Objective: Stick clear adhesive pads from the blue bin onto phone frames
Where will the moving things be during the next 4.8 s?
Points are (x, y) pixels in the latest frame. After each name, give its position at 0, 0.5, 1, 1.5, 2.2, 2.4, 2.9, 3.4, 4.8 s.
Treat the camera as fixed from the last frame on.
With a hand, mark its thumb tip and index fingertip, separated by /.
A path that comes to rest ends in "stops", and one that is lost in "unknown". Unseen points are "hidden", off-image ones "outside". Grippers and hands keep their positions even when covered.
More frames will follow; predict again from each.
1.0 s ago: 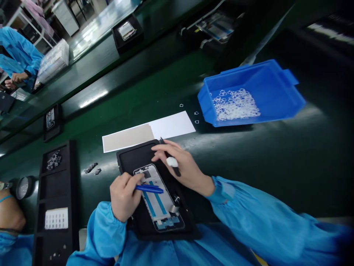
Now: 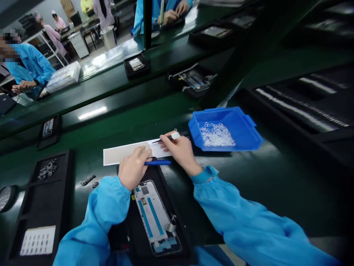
blue pen-shaped tool: (157, 163) (158, 159) (139, 154) (142, 172) (145, 173) (150, 175) (150, 175) (148, 175) (95, 179)
black tweezers with white wrap: (170, 137) (164, 138) (181, 150) (168, 176) (168, 176) (169, 177) (166, 182) (169, 179) (203, 168)
black tray with phone frame: (154, 214) (154, 214) (154, 214) (154, 214) (154, 214) (154, 214) (154, 214) (154, 214) (127, 164)
left hand: (147, 161)/(150, 153) (154, 160)/(151, 151) (139, 156)/(141, 152) (141, 179)/(143, 183) (143, 181)/(143, 183) (143, 181)/(142, 183) (143, 181)/(142, 182) (144, 181)/(143, 181) (107, 178)/(102, 167)
right hand: (159, 135)/(163, 140) (155, 138)/(159, 141) (164, 148)/(170, 154) (153, 175)/(157, 183) (153, 175)/(157, 183) (154, 176)/(159, 184) (152, 179)/(157, 186) (155, 176)/(159, 183) (191, 158)/(179, 152)

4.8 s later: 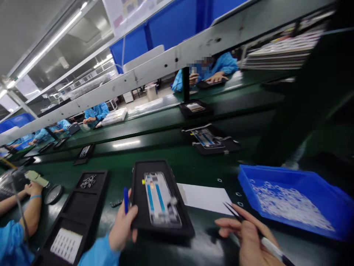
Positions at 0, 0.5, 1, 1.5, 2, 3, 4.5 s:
blue pen-shaped tool: (126, 201) (133, 162) (172, 182) (178, 202) (228, 196) (250, 238) outside
black tweezers with white wrap: (261, 238) (256, 242) (252, 245) (249, 247) (292, 235) (331, 237) (338, 238)
black tray with phone frame: (159, 198) (125, 158) (126, 151) stops
left hand: (137, 204)/(133, 193) (141, 167)/(139, 164) (170, 192)/(174, 189) (169, 198)/(173, 198) (211, 191)/(217, 179) (225, 221)/(242, 211) (280, 251)/(295, 235)

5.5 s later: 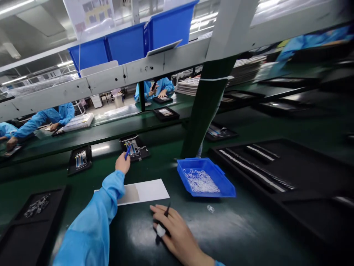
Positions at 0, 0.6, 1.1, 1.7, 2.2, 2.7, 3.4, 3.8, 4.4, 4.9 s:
blue pen-shaped tool: (127, 153) (119, 153) (91, 235) outside (80, 233) (83, 233) (109, 227) (108, 227) (94, 241) (106, 221)
black tweezers with white wrap: (162, 226) (147, 197) (160, 189) (143, 221) (142, 225) (142, 226) (141, 229) (143, 228) (138, 225) (144, 216)
taped black tray with phone frame: (134, 149) (131, 151) (133, 214) outside stops
left hand: (129, 157)/(129, 155) (124, 157)/(121, 157) (110, 240)/(101, 224) outside (83, 231)/(82, 223) (83, 231)/(85, 226) (125, 224)/(125, 239) (118, 218)/(124, 232) (101, 231)/(116, 243) (117, 219)/(117, 219)
right hand: (158, 222)/(150, 218) (141, 193)/(138, 193) (157, 185)/(158, 185) (137, 222)/(134, 224) (143, 225)/(132, 227) (143, 227)/(131, 225) (128, 231)/(126, 224) (129, 229)/(130, 223) (126, 232)/(128, 222) (131, 220)/(134, 213)

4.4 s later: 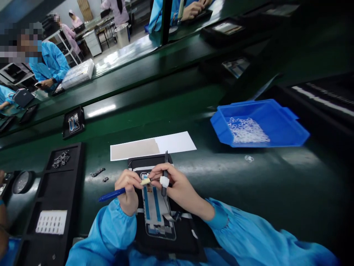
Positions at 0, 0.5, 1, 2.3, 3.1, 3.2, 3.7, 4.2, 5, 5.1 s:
blue pen-shaped tool: (121, 191) (129, 174) (126, 173) (120, 166) (120, 170) (125, 172) (140, 171) (143, 168) (148, 172) (151, 174)
black tweezers with white wrap: (165, 176) (172, 168) (172, 171) (269, 130) (176, 165) (171, 168) stops
left hand: (127, 184)/(142, 190) (141, 172)/(140, 171) (137, 169)/(135, 169) (125, 163)/(123, 166) (134, 167)/(123, 167) (139, 171)/(129, 169) (151, 173)/(148, 170) (152, 172)/(150, 169) (158, 172)/(154, 169) (159, 172)/(156, 170)
right hand: (151, 182)/(153, 173) (157, 172)/(159, 166) (157, 173)/(159, 166) (243, 128)/(249, 122) (171, 164)/(164, 164) (170, 169)/(161, 168) (169, 171)/(160, 169) stops

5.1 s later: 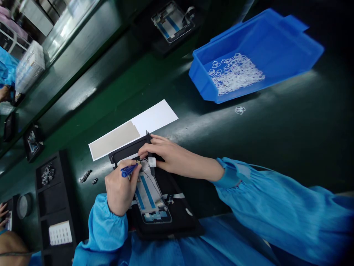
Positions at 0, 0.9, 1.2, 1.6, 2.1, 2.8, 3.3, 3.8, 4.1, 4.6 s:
blue pen-shaped tool: (129, 170) (115, 163) (104, 168) (145, 177) (151, 176) (155, 176) (142, 143) (147, 140) (146, 140) (135, 141)
black tweezers with white wrap: (151, 157) (150, 156) (150, 155) (151, 156) (152, 156) (173, 136) (154, 114) (148, 115) (147, 116) (164, 118)
left hand: (138, 165)/(134, 163) (129, 161)/(124, 161) (116, 163)/(111, 164) (132, 175)/(137, 164) (132, 172)/(139, 163) (135, 175)/(140, 163) (133, 149)/(134, 137) (141, 144)/(138, 134) (141, 144)/(139, 133) (134, 143)/(134, 136)
right hand: (147, 159)/(142, 160) (144, 159)/(140, 159) (146, 159)/(139, 159) (149, 157)/(140, 160) (151, 158)/(139, 161) (157, 134)/(146, 129) (138, 117)/(142, 118) (134, 118)/(140, 120) (136, 119)/(142, 120) (145, 118)/(158, 123)

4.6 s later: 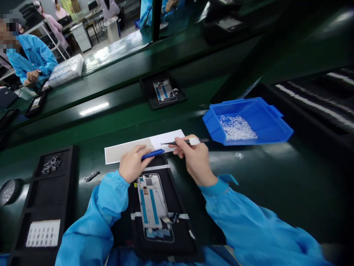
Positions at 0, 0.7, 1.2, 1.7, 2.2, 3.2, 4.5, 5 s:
blue pen-shaped tool: (152, 154) (150, 165) (150, 165) (157, 169) (154, 167) (127, 246) (133, 110) (125, 205)
black tweezers with white wrap: (188, 142) (176, 175) (176, 174) (181, 176) (174, 176) (193, 178) (175, 150) (199, 134)
taped black tray with phone frame: (158, 207) (158, 207) (158, 207) (158, 207) (158, 207) (156, 210) (77, 117) (77, 117)
left hand: (151, 156)/(151, 150) (148, 171)/(148, 176) (148, 172)/(148, 175) (150, 173)/(148, 172) (149, 173)/(148, 173) (133, 235)/(122, 205) (132, 113)/(130, 111) (134, 209)/(127, 193)
right hand: (173, 137)/(179, 144) (161, 170)/(165, 179) (160, 170)/(165, 179) (163, 172)/(167, 180) (160, 173)/(165, 179) (180, 167)/(177, 165) (169, 147)/(160, 148) (198, 128)/(186, 129)

